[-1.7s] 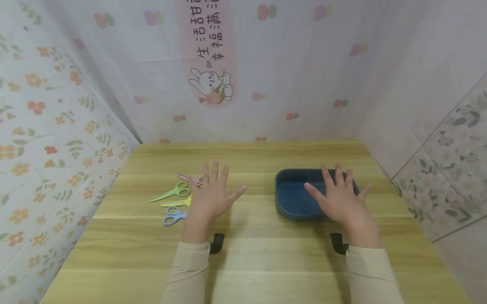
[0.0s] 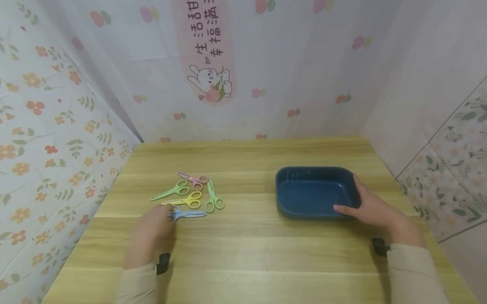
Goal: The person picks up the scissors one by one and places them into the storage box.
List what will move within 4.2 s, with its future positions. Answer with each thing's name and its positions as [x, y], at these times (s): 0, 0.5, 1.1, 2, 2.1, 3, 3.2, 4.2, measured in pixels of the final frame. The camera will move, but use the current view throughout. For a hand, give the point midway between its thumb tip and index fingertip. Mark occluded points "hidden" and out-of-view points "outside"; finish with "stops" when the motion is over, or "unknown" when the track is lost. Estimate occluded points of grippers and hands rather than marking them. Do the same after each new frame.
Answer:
blue scissors: [183, 215] [184, 214] [185, 215] [184, 222] [184, 221] [193, 208] [208, 201] [252, 176]
left hand: [175, 216] [175, 214] [176, 219] [176, 223] [177, 225] [186, 212] [200, 204] [245, 180]

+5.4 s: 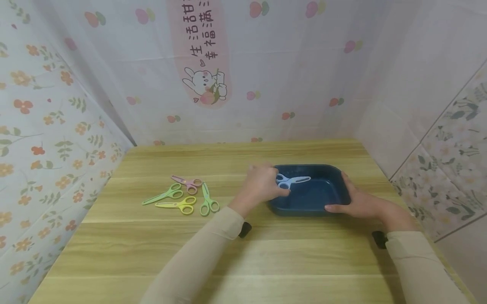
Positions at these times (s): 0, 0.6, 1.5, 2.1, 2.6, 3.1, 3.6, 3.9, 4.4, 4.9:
light green scissors: [208, 201] [208, 201] [208, 201] [208, 201] [210, 197] [217, 195] [218, 196] [218, 196] [218, 196] [218, 191]
left hand: [285, 191] [286, 193] [241, 166] [210, 186] [210, 203] [214, 205] [215, 204] [213, 210] [213, 212] [213, 201]

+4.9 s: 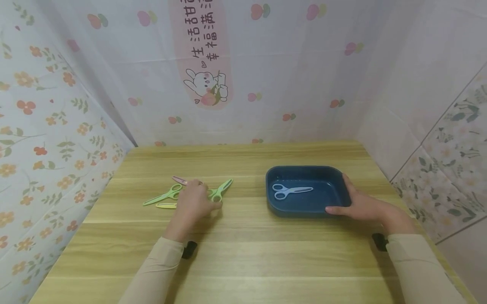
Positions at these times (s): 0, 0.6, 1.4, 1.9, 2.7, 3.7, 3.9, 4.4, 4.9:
light green scissors: [219, 192] [226, 181] [249, 173] [278, 178] [290, 195] [295, 204] stops
left hand: [214, 201] [224, 186] [247, 177] [276, 180] [289, 196] [288, 199] [286, 194] [273, 186] [245, 179]

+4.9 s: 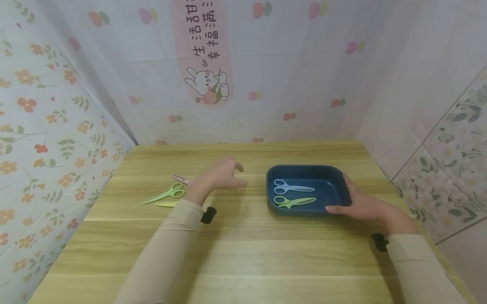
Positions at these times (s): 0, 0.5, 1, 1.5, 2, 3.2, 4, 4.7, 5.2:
yellow scissors: [169, 204] [169, 204] [190, 205] [190, 205] [204, 203] [224, 197] [219, 197] [219, 199] [223, 193]
left hand: [246, 178] [218, 185] [197, 201] [194, 206] [205, 208] [222, 209] [210, 201] [210, 209] [214, 193]

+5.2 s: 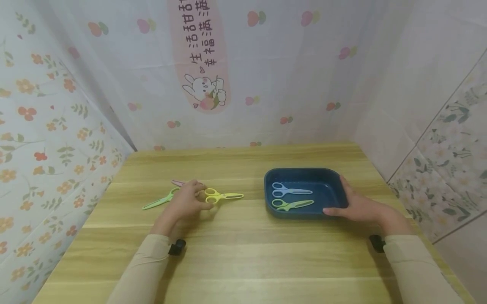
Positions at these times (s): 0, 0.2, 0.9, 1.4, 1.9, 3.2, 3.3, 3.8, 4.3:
yellow scissors: [221, 196] [222, 192] [239, 171] [262, 165] [290, 173] [309, 186] [309, 186] [305, 188] [305, 188]
left hand: [212, 196] [213, 192] [231, 171] [255, 164] [286, 170] [301, 189] [301, 189] [293, 176] [254, 171]

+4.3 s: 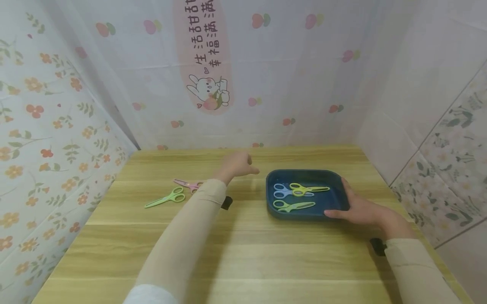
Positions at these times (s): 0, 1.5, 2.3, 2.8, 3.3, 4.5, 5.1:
pink scissors: [190, 186] [192, 186] [211, 185] [211, 186] [211, 182] [253, 154] [290, 169]
left hand: [256, 172] [188, 190] [204, 189] [205, 198] [205, 190] [247, 158] [286, 172]

